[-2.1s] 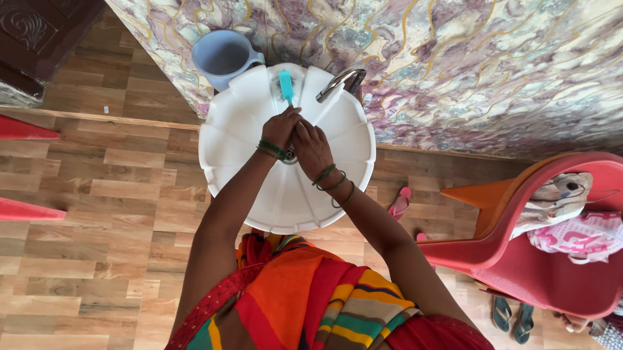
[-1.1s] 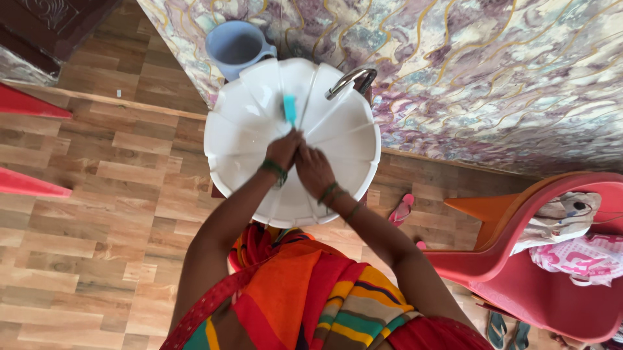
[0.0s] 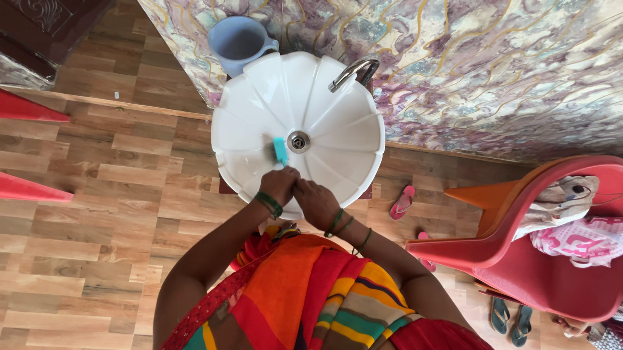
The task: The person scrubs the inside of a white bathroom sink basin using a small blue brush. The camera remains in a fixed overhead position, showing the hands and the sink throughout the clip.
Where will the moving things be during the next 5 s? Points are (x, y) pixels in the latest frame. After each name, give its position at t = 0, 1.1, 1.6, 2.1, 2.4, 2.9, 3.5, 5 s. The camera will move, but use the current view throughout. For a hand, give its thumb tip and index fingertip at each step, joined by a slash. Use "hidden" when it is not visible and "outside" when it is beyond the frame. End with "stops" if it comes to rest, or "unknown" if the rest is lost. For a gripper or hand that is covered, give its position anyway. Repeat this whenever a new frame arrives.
small turquoise scrub brush: (281, 154) (310, 160) (322, 137) (324, 127) (309, 164) (290, 153) (262, 101) (295, 168)
left hand: (292, 180)/(294, 179) (320, 182)/(323, 180) (326, 163)/(330, 162) (326, 152)/(330, 152) (320, 190)/(319, 189) (303, 178)/(302, 178) (274, 133)/(276, 131) (311, 196)/(307, 193)
right hand: (304, 201)/(296, 191) (327, 199)/(321, 195) (328, 180)/(324, 173) (328, 170)/(323, 161) (327, 207)/(318, 199) (313, 202)/(303, 189) (288, 157)/(276, 143) (321, 210)/(309, 203)

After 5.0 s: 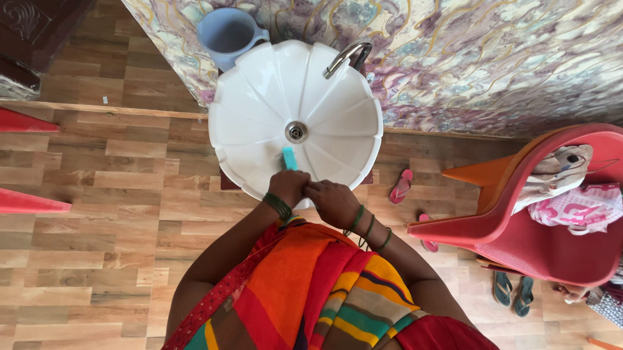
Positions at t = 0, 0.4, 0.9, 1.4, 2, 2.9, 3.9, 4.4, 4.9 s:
small turquoise scrub brush: (290, 161) (303, 156) (301, 142) (315, 123) (294, 144) (267, 155) (260, 100) (279, 97) (279, 152)
left hand: (308, 189)/(304, 186) (317, 178)/(316, 179) (315, 162)/(314, 165) (327, 151)/(329, 150) (312, 167)/(309, 168) (287, 176)/(284, 175) (273, 129)/(274, 128) (286, 126)/(288, 122) (293, 178)/(293, 177)
right hand: (320, 201)/(308, 195) (326, 193)/(317, 189) (320, 184)/(312, 176) (330, 169)/(323, 162) (319, 184)/(312, 178) (298, 194)/(290, 185) (282, 154)/(273, 139) (289, 151)/(284, 137) (308, 201)/(295, 189)

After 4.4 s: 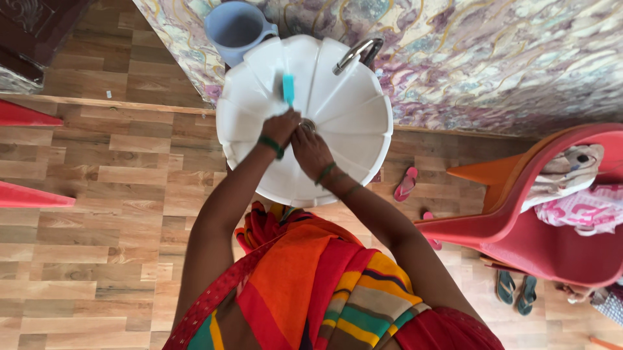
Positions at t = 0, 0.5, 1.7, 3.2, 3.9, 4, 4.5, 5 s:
small turquoise scrub brush: (289, 93) (289, 148) (333, 140) (285, 107) (289, 140) (296, 157) (310, 144) (316, 139)
left hand: (296, 122)/(298, 119) (302, 174)/(302, 174) (333, 165)/(338, 164) (295, 134)/(295, 133) (305, 164)/(304, 163) (316, 181)/(311, 179) (325, 168)/(324, 164) (322, 161)/(326, 157)
right hand: (299, 147)/(295, 133) (318, 198)/(305, 186) (334, 187)/(329, 174) (309, 160)/(298, 140) (318, 182)/(306, 172) (328, 192)/(315, 186) (322, 187)/(321, 170) (315, 170)/(322, 167)

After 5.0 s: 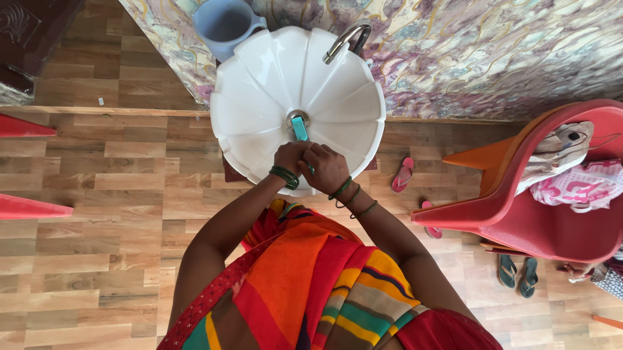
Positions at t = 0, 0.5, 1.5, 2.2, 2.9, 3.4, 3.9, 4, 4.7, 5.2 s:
small turquoise scrub brush: (301, 131) (305, 139) (325, 114) (322, 93) (294, 99) (281, 97) (274, 102) (277, 111) (292, 122) (299, 111)
left hand: (309, 154)/(313, 149) (314, 164)/(317, 153) (331, 140)/(334, 133) (330, 120)/(331, 119) (306, 126)/(306, 123) (294, 126)/(294, 126) (288, 132)/(288, 130) (292, 136)/(291, 136) (304, 148)/(303, 147) (314, 134)/(313, 129)
right hand: (300, 162)/(307, 159) (297, 172)/(304, 170) (317, 147)/(323, 146) (320, 132)/(325, 131) (302, 133)/(306, 132) (292, 133)/(294, 130) (284, 140)/(287, 136) (287, 144)/(291, 141) (298, 153)/(301, 149) (304, 141)/(308, 138)

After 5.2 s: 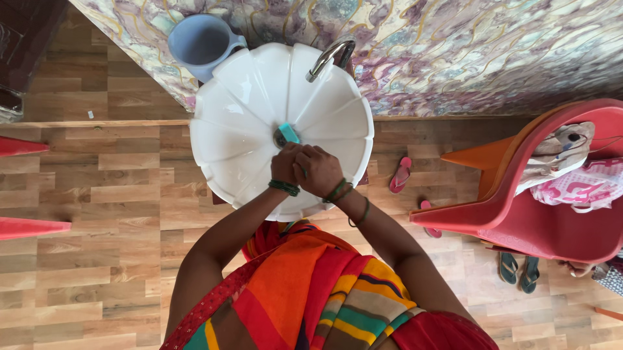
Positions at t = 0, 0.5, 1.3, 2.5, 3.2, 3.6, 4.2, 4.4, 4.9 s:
small turquoise scrub brush: (290, 135) (313, 99) (319, 122) (288, 148) (276, 112) (277, 83) (280, 82) (291, 106) (321, 103)
left hand: (307, 156)/(306, 150) (319, 134)/(318, 128) (323, 147)/(324, 145) (305, 172)/(301, 170) (292, 140)/(294, 140) (290, 123)/(291, 119) (291, 118)/(295, 115) (304, 135)/(305, 134) (325, 134)/(330, 131)
right hand: (296, 167)/(300, 164) (300, 146)/(306, 142) (306, 159)/(313, 157) (300, 192)/(304, 184) (301, 162)/(292, 155) (292, 145)/(287, 136) (297, 141)/(292, 133) (306, 156)/(302, 151) (328, 155)/(321, 145)

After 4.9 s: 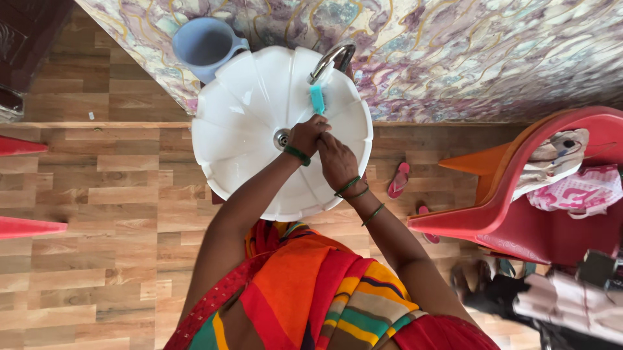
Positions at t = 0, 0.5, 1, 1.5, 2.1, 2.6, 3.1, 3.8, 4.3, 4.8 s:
small turquoise scrub brush: (318, 102) (306, 153) (286, 179) (259, 169) (260, 172) (267, 151) (286, 150) (300, 157) (303, 139) (318, 123)
left hand: (323, 133)/(328, 130) (316, 177)/(320, 175) (305, 205)/(301, 202) (283, 198)/(279, 193) (288, 194)/(284, 192) (285, 175)/(283, 174) (303, 175)/(302, 172) (314, 177)/(316, 175) (317, 163)/(319, 161) (329, 149)/(331, 147)
right hand: (325, 153)/(318, 144) (320, 194)/(311, 189) (317, 217)/(305, 210) (298, 213)/(284, 198) (302, 206)/(285, 200) (300, 196)/(283, 182) (313, 193)/(301, 185) (325, 197)/(314, 190) (326, 186)/(315, 172) (322, 178)/(325, 160)

